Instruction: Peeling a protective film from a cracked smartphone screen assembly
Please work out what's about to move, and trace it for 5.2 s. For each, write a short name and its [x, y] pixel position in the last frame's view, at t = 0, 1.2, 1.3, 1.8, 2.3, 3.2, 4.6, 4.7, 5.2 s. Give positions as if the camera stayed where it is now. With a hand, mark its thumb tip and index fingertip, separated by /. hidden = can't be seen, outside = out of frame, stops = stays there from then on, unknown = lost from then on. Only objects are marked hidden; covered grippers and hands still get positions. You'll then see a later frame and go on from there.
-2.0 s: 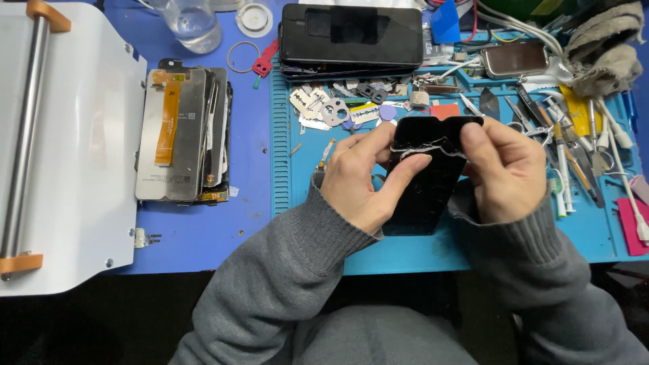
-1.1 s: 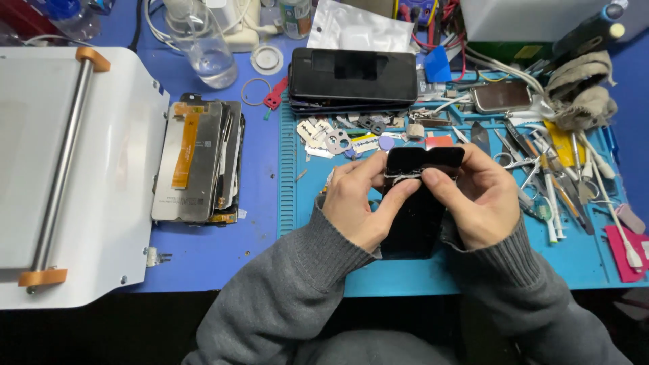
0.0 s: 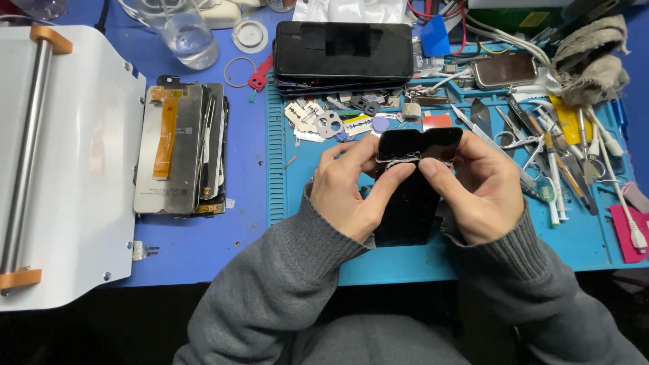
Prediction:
right hand: [422, 156]/[423, 145] [439, 146]/[456, 175] [431, 151]/[448, 173] [443, 150]/[451, 175] [449, 174]/[447, 169] [433, 156]/[455, 173] [457, 164]/[458, 176] [456, 165]/[463, 179] [464, 175]/[461, 183]

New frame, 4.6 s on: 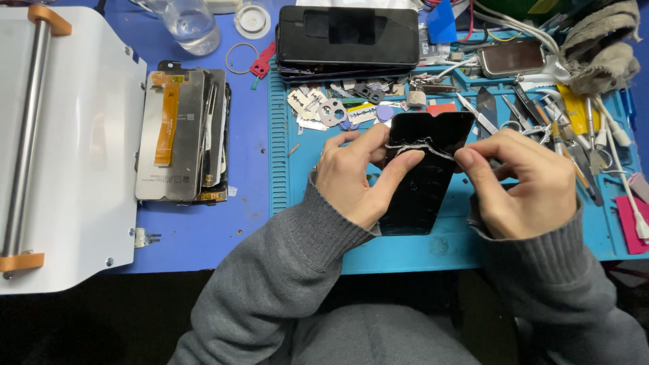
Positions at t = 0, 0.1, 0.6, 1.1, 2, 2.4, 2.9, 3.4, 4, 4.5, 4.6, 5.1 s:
black cracked smartphone screen assembly: [419, 173] [419, 172] [420, 173] [420, 172] [424, 172] [418, 175] [427, 175] [434, 177] [418, 180] stops
left hand: [416, 156]/[401, 151] [416, 155]/[397, 152] [417, 158]/[401, 152] [418, 153]/[396, 162] [421, 155]/[409, 155] [411, 162]/[399, 119] [448, 146]/[429, 112] [427, 153]/[442, 118] [436, 161]/[416, 109] [405, 162]/[414, 132] [445, 166]/[413, 119] [420, 165]/[412, 123]
right hand: [465, 150]/[466, 163] [464, 151]/[471, 166] [472, 161]/[468, 170] [491, 170]/[498, 167] [506, 176]/[490, 176] [451, 142]/[457, 147] [464, 152]/[469, 145] [469, 157]/[473, 157] [455, 151]/[457, 146] [455, 155]/[457, 149] [455, 156]/[462, 157] [459, 156]/[463, 151]

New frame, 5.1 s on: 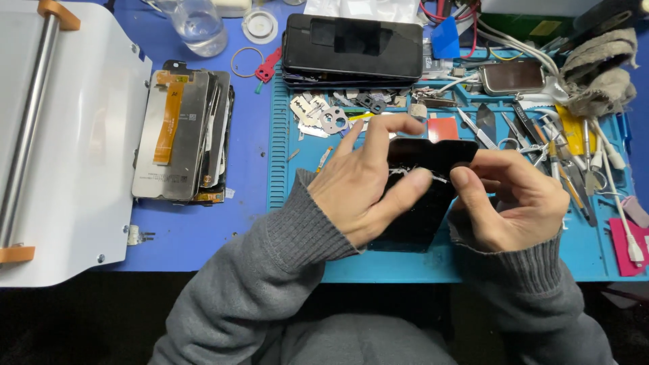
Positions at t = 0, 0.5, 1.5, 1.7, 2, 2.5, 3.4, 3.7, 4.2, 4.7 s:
black cracked smartphone screen assembly: [416, 195] [420, 197] [418, 200] [423, 202] [430, 203] [424, 200] [424, 175] [425, 179] stops
left hand: [421, 176]/[414, 134] [424, 172]/[409, 154] [409, 179]/[405, 159] [418, 183]/[415, 159] [425, 184]/[411, 171] [420, 179]/[403, 155] [419, 165]/[406, 122] [415, 165]/[400, 121] [412, 165]/[401, 129] [415, 154]/[409, 148]
right hand: [459, 170]/[464, 165] [463, 168]/[468, 163] [488, 163]/[481, 160] [473, 174]/[458, 158] [445, 184]/[445, 170] [441, 167]/[443, 161] [440, 148]/[457, 160] [443, 164]/[438, 131] [440, 160]/[435, 133] [442, 161]/[441, 128]

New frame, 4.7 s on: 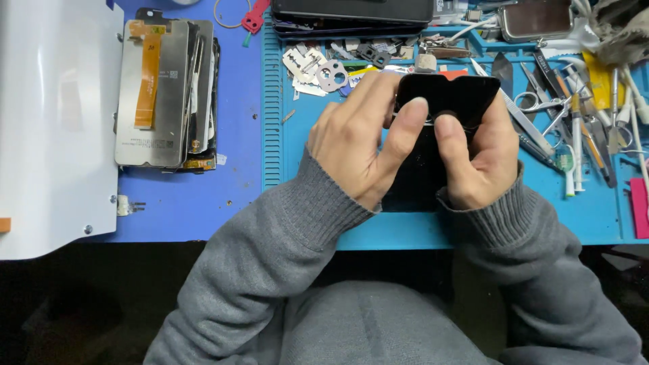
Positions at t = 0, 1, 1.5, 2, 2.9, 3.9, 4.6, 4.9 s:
black cracked smartphone screen assembly: [430, 143] [435, 148] [449, 147] [437, 151] [440, 147] stops
left hand: [418, 110]/[411, 105] [430, 124]/[400, 82] [481, 125]/[409, 121] [413, 124]/[395, 134] [457, 111]/[390, 127] [409, 111]/[403, 118] [412, 110]/[400, 126] [415, 108]/[404, 93]
right hand: [450, 120]/[449, 81] [459, 128]/[456, 102] [477, 127]/[473, 96] [459, 129]/[452, 91] [467, 126]/[465, 109] [464, 127]/[457, 97] [459, 124]/[456, 98] [463, 124]/[459, 91]

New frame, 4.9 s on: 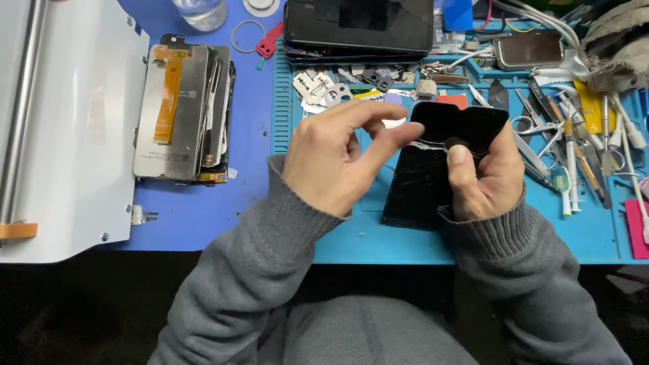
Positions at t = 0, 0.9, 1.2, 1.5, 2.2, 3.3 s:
black cracked smartphone screen assembly: [436, 165] [440, 169] [438, 167] [467, 161] [451, 164] [448, 169]
left hand: [415, 132]/[406, 118] [434, 132]/[398, 142] [403, 130]/[392, 148] [386, 142]/[391, 151] [371, 182]/[349, 191] [434, 136]/[417, 150]
right hand: [460, 146]/[456, 116] [464, 150]/[464, 132] [465, 149]/[463, 130] [495, 141]/[498, 114] [479, 143]/[477, 120] [477, 149]/[473, 120]

